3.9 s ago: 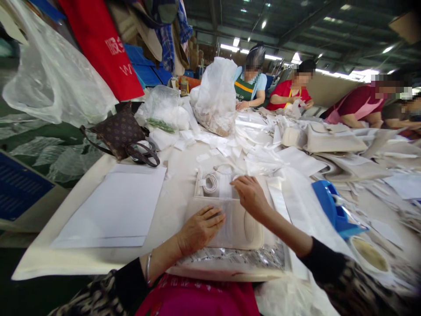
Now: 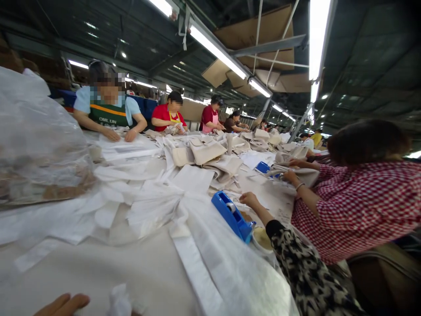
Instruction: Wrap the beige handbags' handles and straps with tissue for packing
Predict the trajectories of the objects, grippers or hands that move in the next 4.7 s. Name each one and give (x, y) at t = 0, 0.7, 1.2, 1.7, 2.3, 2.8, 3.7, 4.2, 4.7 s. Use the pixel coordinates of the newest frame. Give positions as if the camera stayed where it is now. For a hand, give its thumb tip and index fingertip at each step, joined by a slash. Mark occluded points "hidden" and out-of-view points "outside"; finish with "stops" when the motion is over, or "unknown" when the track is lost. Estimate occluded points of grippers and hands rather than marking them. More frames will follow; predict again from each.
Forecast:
brown hang tag with string: (245, 216) (246, 217) (258, 196) outside hidden hidden hidden hidden hidden
right hand: (237, 195)/(239, 197) (239, 188)/(240, 189) (251, 173)/(251, 170) (241, 248)/(239, 236) unknown

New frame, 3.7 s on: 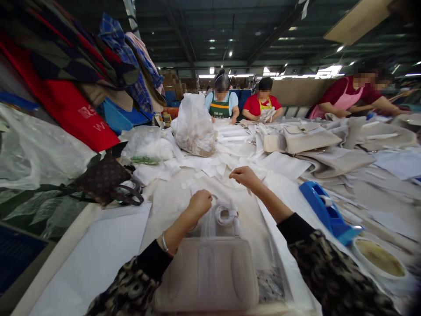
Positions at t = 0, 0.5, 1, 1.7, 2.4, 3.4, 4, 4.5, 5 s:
beige handbag with coiled straps: (207, 263) (207, 263) (207, 263) (207, 263) (207, 263) (207, 263) (197, 257) (201, 256) (195, 241)
brown hang tag with string: hidden hidden hidden (221, 189) (222, 192) (243, 200) stops
left hand: (213, 199)/(214, 200) (211, 202)/(212, 202) (212, 196)/(213, 200) (213, 193)/(212, 191) (216, 193)/(217, 193) (218, 197)/(219, 196) (191, 197)/(195, 195) (224, 201)/(233, 206) (204, 181)/(209, 181)
right hand: (228, 179)/(231, 180) (218, 198)/(218, 198) (217, 187)/(217, 192) (221, 190)/(222, 188) (220, 196)/(217, 190) (242, 193)/(241, 195) (236, 246)/(235, 231) (234, 232)/(234, 224) (232, 213)/(228, 210)

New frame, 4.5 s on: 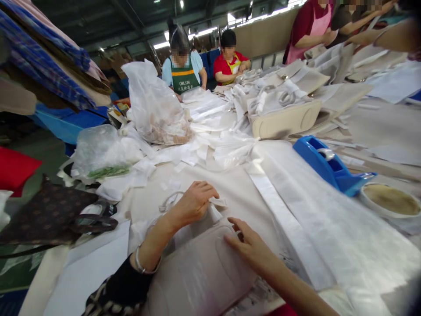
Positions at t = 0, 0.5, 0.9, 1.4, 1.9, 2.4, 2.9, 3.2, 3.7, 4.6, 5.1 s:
beige handbag with coiled straps: (199, 268) (189, 243) (188, 252) stops
brown hang tag with string: (220, 207) (220, 207) (186, 183) (183, 185) (180, 183) (170, 190) (163, 198) (166, 197) (174, 194) hidden hidden
brown hang tag: hidden hidden hidden hidden hidden hidden hidden hidden hidden (177, 186) (133, 164)
left hand: (207, 200)/(219, 201) (176, 181)/(184, 178) (188, 192)/(186, 194) (185, 193)/(187, 194) (181, 193)/(183, 194) (173, 193)/(174, 192) (168, 187)/(164, 183) (170, 194)/(165, 189) (176, 192)/(174, 187) (175, 188)/(170, 184) (131, 170)/(124, 171)
right hand: (228, 233)/(228, 218) (221, 207)/(217, 203) (212, 186)/(209, 185) (195, 185)/(186, 187) (198, 180)/(195, 181) (184, 186)/(186, 191) (175, 192)/(177, 195) (170, 189)/(178, 191) (178, 191)/(181, 188) (188, 188)/(190, 186) (184, 182)/(188, 181)

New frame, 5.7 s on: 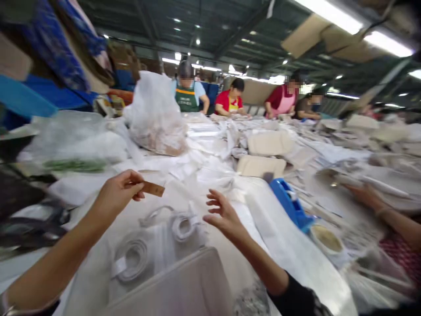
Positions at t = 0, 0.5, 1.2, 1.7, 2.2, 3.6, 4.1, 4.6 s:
beige handbag with coiled straps: (168, 276) (168, 276) (176, 296) (176, 291) (176, 292) (165, 241) hidden hidden
brown hang tag with string: hidden (211, 225) (211, 225) (192, 194) (186, 206) stops
left hand: (151, 186)/(146, 183) (188, 189)/(187, 186) (209, 210)/(210, 209) (189, 193)/(193, 189) (216, 242)/(219, 229) (207, 245)/(202, 242) unknown

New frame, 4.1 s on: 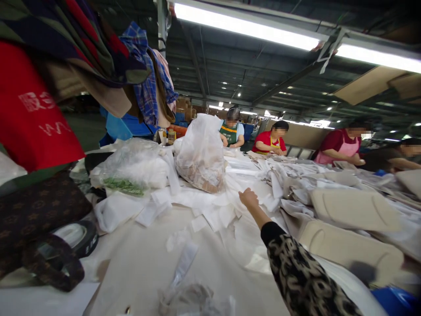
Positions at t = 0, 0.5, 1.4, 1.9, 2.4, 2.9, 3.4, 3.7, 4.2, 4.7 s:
white tissue strip: (240, 200) (241, 205) outside outside outside outside outside hidden hidden hidden
right hand: (240, 192)/(241, 189) (248, 211)/(247, 210) outside outside outside outside outside outside outside unknown

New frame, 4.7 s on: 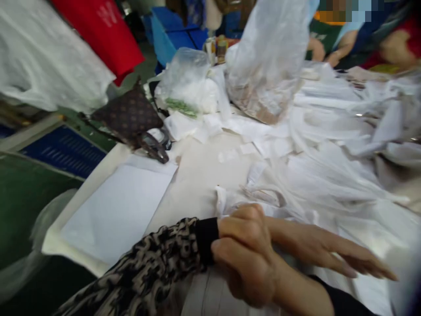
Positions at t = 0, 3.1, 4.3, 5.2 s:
beige handbag with coiled straps: (227, 268) (263, 238) (209, 287) (202, 295)
white tissue strip: hidden (298, 107) (188, 284) (187, 263)
right hand: (220, 253)/(209, 257) (186, 252)/(199, 246) (198, 240)/(204, 259) (184, 253)/(192, 261)

